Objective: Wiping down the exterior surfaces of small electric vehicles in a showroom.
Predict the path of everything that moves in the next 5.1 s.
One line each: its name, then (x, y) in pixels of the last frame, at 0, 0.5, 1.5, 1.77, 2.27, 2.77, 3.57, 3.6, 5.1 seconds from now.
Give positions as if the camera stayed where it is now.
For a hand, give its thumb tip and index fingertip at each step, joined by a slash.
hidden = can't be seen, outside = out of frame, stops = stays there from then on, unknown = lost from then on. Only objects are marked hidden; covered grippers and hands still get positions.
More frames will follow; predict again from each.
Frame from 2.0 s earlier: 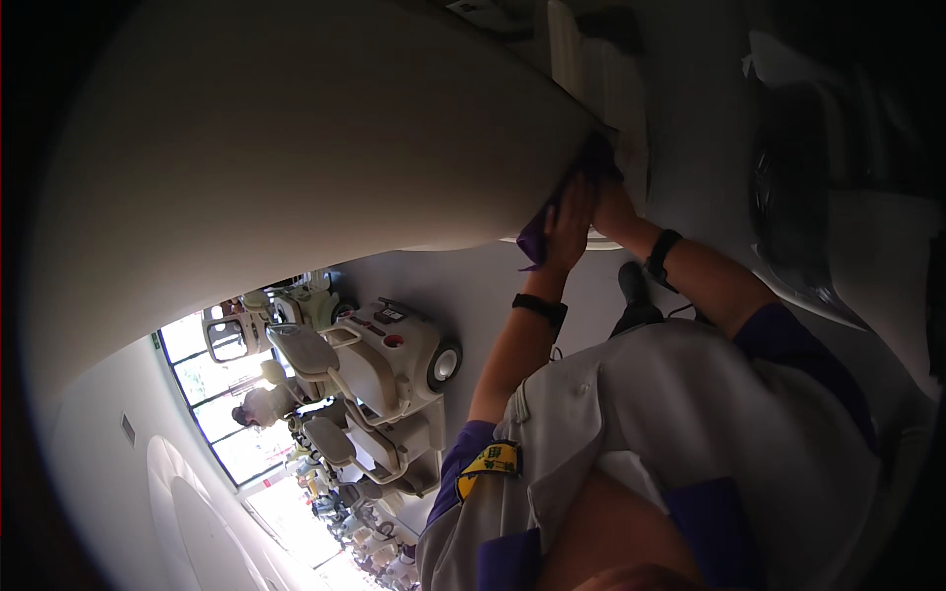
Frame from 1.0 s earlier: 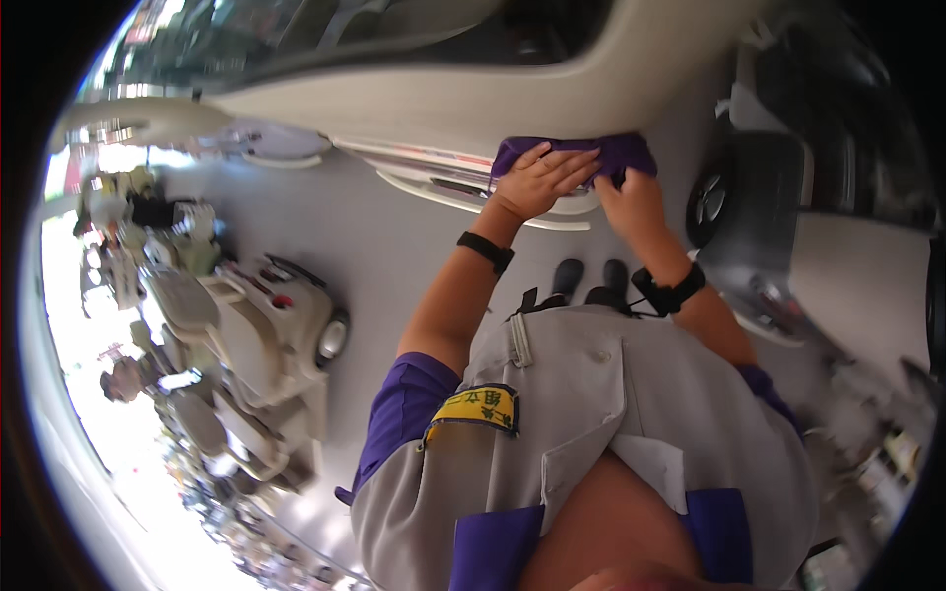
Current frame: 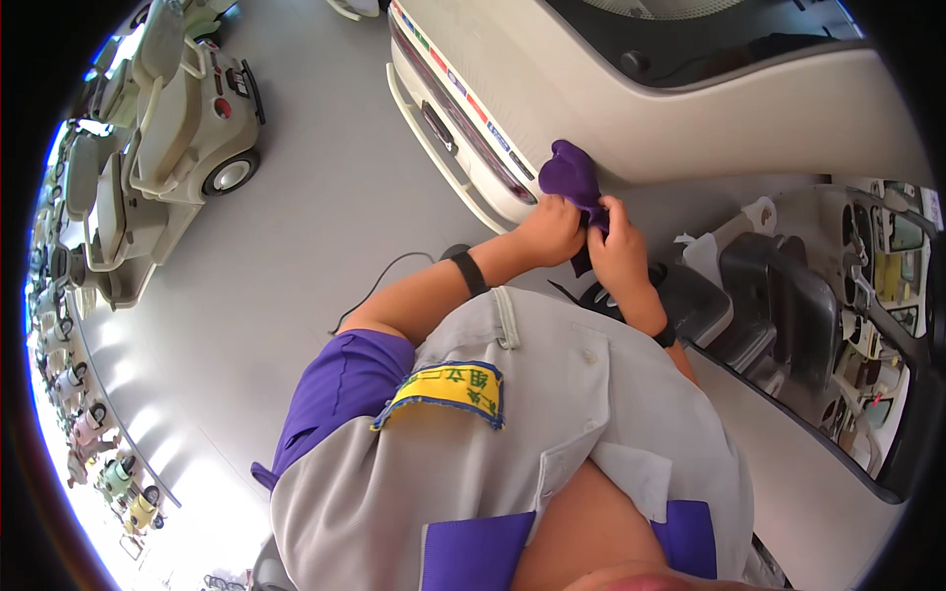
purple cleaning cloth: (572, 180) (546, 119) (453, 21) (444, 13) outside (426, 9) (429, 57) (427, 50) (535, 165)
left hand: (573, 230)/(582, 210) (559, 148)/(563, 124) (475, 44)/(478, 36) (462, 27)/(468, 30) outside (437, 17)/(440, 20) (430, 77)/(435, 55) (425, 71)/(428, 49) (511, 195)/(528, 198)
right hand: (595, 225)/(600, 200) (557, 182)/(560, 133) (459, 32)/(462, 17) (445, 10)/outside outside (414, 19)/(420, 14) (430, 81)/(429, 69) (424, 74)/(420, 61) (530, 212)/(539, 217)

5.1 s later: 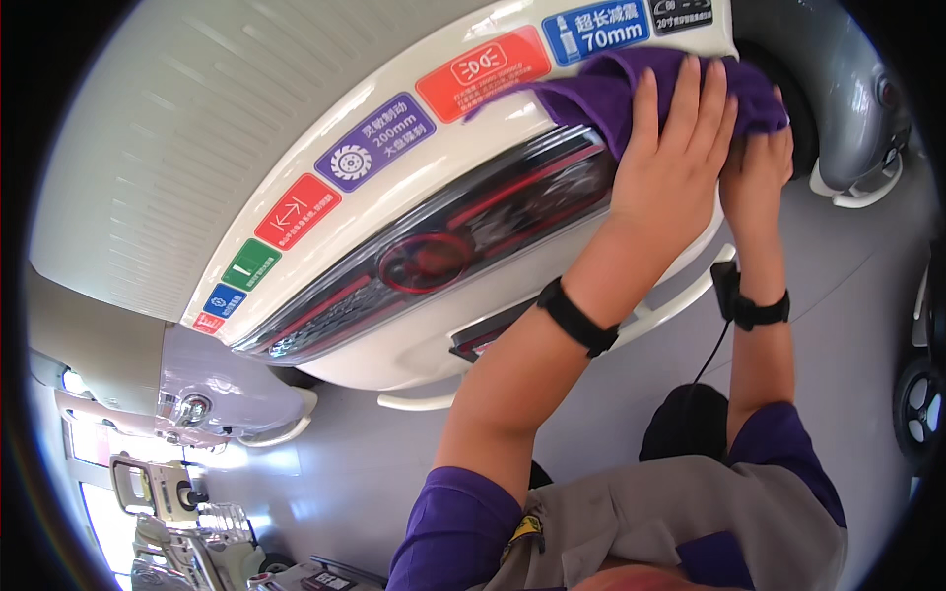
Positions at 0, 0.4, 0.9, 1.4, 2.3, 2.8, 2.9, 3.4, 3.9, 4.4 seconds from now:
purple cleaning cloth: (636, 98) (462, 285) (552, 185) (417, 267) (327, 307) (284, 343) (290, 330) (322, 309) (352, 301) (371, 289)
left hand: (711, 156)/(720, 107) (470, 307)/(423, 293) (592, 223)/(596, 191) (433, 289)/(418, 275) (360, 309)/(315, 293) (304, 342)/(271, 334) (317, 339)/(286, 335) (381, 318)/(336, 303) (398, 317)/(370, 292) (416, 319)/(401, 294)
right hand: (743, 120)/(753, 93) (485, 323)/(472, 272) (603, 206)/(619, 150) (446, 283)/(416, 239) (364, 309)/(312, 300) (302, 337)/(263, 335) (311, 317)/(266, 310) (338, 295)/(286, 286) (349, 281)/(290, 269) (365, 273)/(304, 267)

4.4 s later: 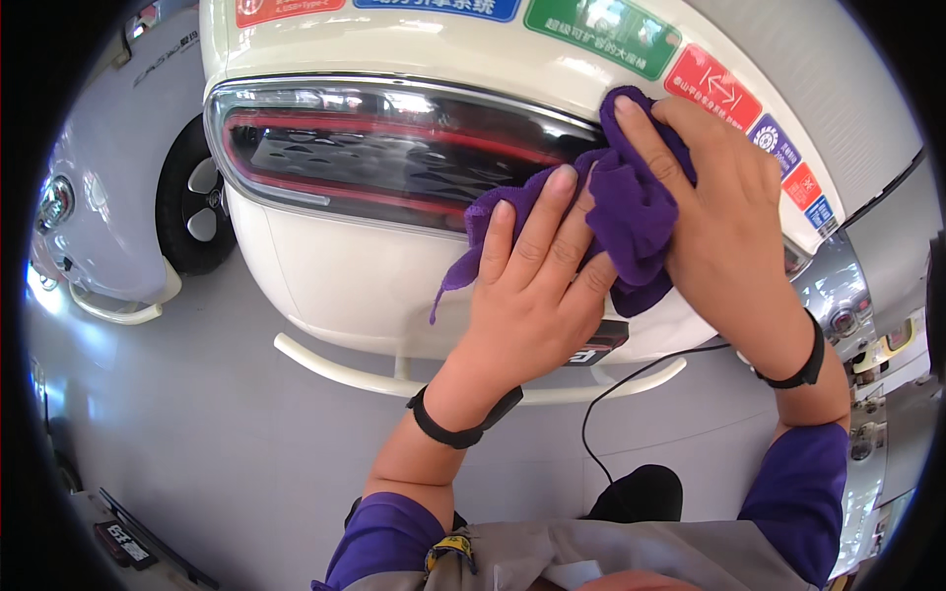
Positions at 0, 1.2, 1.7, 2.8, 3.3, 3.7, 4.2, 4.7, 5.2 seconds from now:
purple cleaning cloth: (613, 199) (569, 187) (619, 209) (578, 188) (608, 201) (597, 209) (582, 157) (585, 186) (559, 153)
left hand: (586, 267)/(613, 231) (573, 261)/(577, 193) (580, 268)/(602, 221) (573, 251)/(580, 190) (555, 248)/(564, 242) (561, 257)/(567, 203) (581, 188)/(565, 124) (560, 197)/(557, 126) (527, 156)/(529, 102)
right hand: (652, 185)/(620, 106) (628, 163)/(561, 88) (665, 188)/(621, 124) (608, 171)/(571, 101) (670, 185)/(632, 123) (668, 203)/(643, 145) (630, 163)/(615, 103) (626, 180)/(619, 112) (628, 138)/(605, 63)

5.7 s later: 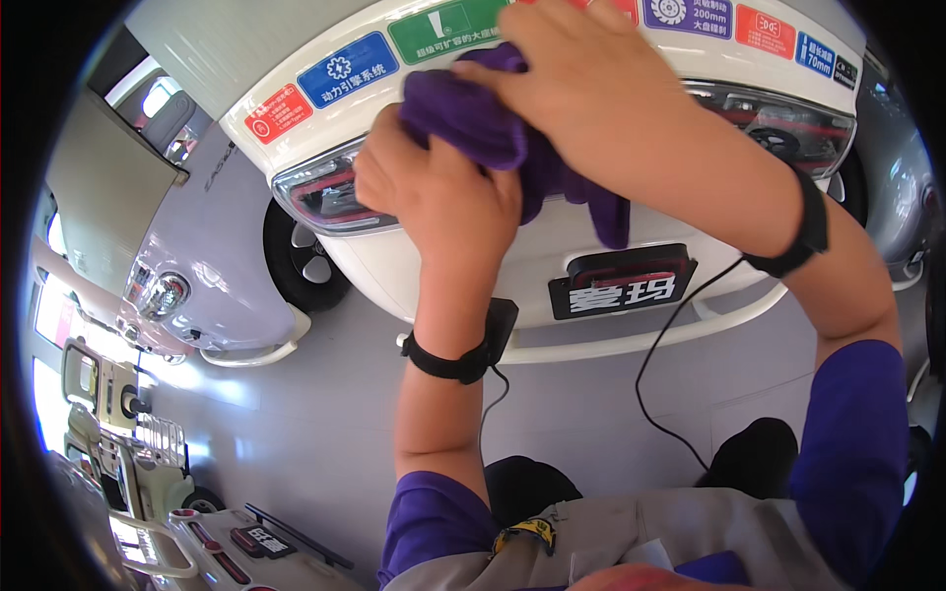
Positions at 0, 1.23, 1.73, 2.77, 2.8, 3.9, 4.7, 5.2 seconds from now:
purple cleaning cloth: (491, 133) (537, 121) (518, 112) (546, 142) (560, 137) (323, 259) (397, 157) (368, 155)
left hand: (495, 134)/(458, 91) (546, 134)/(499, 104) (546, 122)/(483, 86) (556, 171)/(515, 137) (572, 177)/(532, 145) (346, 243)/(334, 215) (429, 159)/(395, 116) (430, 149)/(390, 103)
right hand: (528, 101)/(489, 68) (559, 86)/(490, 60) (540, 83)/(495, 63) (578, 112)/(532, 86) (593, 110)/(545, 80) (348, 250)/(332, 232) (467, 118)/(426, 88) (410, 123)/(410, 105)

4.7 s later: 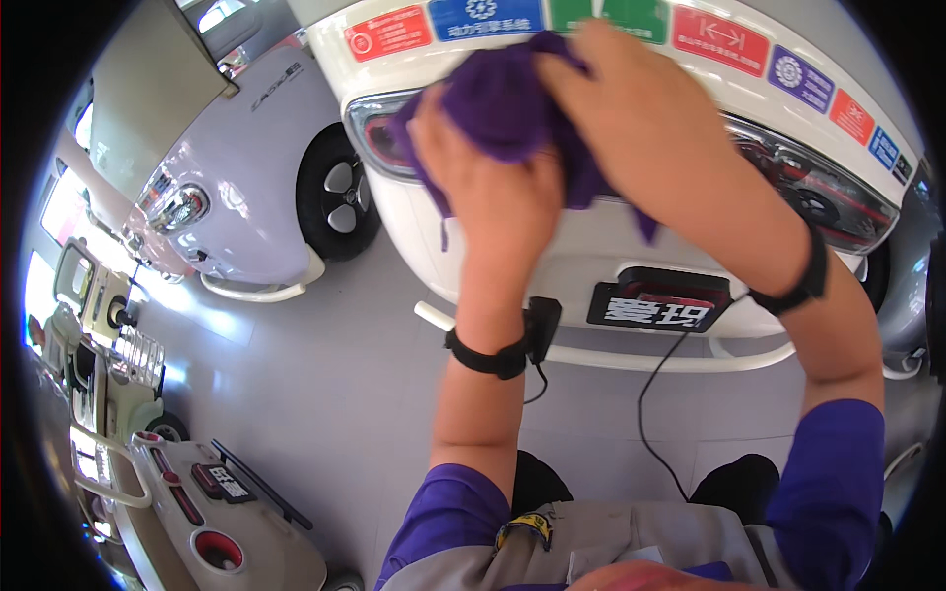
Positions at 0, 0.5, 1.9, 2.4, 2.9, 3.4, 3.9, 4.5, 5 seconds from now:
purple cleaning cloth: (506, 118) (477, 106) (559, 131) (555, 109) (519, 104) (629, 117) (658, 113) (667, 133) (668, 117)
left hand: (535, 131)/(517, 78) (539, 121)/(514, 64) (554, 142)/(530, 81) (559, 124)/(535, 68) (535, 124)/(500, 71) (643, 134)/(623, 79) (680, 151)/(653, 91) (672, 152)/(659, 96) (685, 136)/(669, 79)
right hand: (587, 104)/(554, 62) (532, 89)/(535, 73) (634, 131)/(627, 101) (611, 91)/(566, 48) (553, 81)/(527, 51) (664, 129)/(658, 92) (700, 139)/(695, 94) (705, 140)/(697, 94) (706, 121)/(695, 72)

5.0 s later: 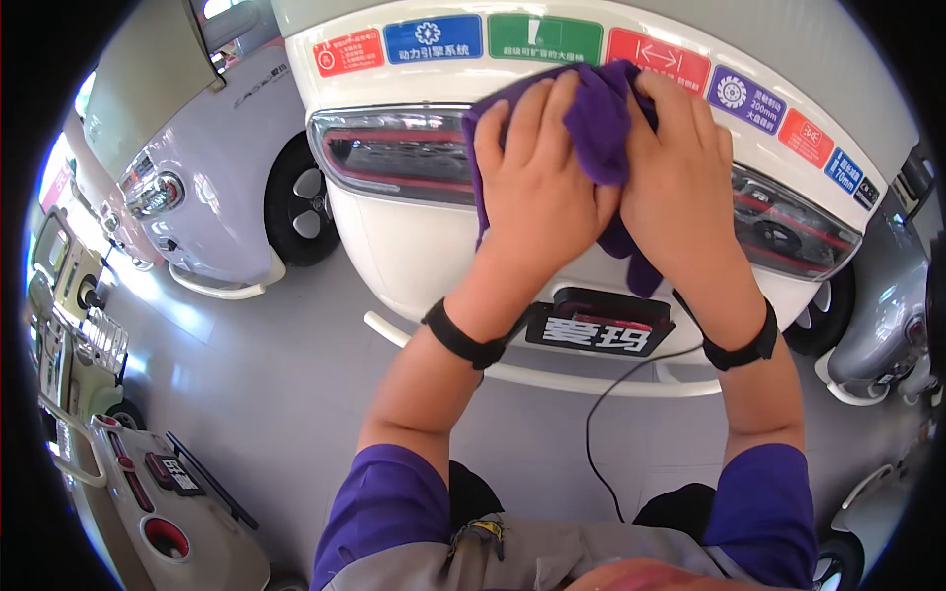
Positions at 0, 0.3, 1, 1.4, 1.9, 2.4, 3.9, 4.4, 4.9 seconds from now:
purple cleaning cloth: (591, 140) (565, 154) (551, 147) (547, 148) (483, 142) (484, 154) (511, 168) (499, 167) (554, 177)
left hand: (610, 159)/(594, 103) (576, 182)/(569, 114) (559, 179)/(561, 122) (563, 188)/(564, 124) (510, 169)/(497, 100) (525, 202)/(516, 141) (543, 208)/(530, 144) (543, 206)/(530, 151) (573, 225)/(563, 164)
right hand: (630, 143)/(622, 95) (613, 154)/(595, 104) (596, 129)/(568, 92) (596, 130)/(573, 91) (539, 130)/(519, 90) (526, 137)/(500, 95) (547, 134)/(499, 88) (540, 142)/(498, 96) (594, 165)/(570, 113)

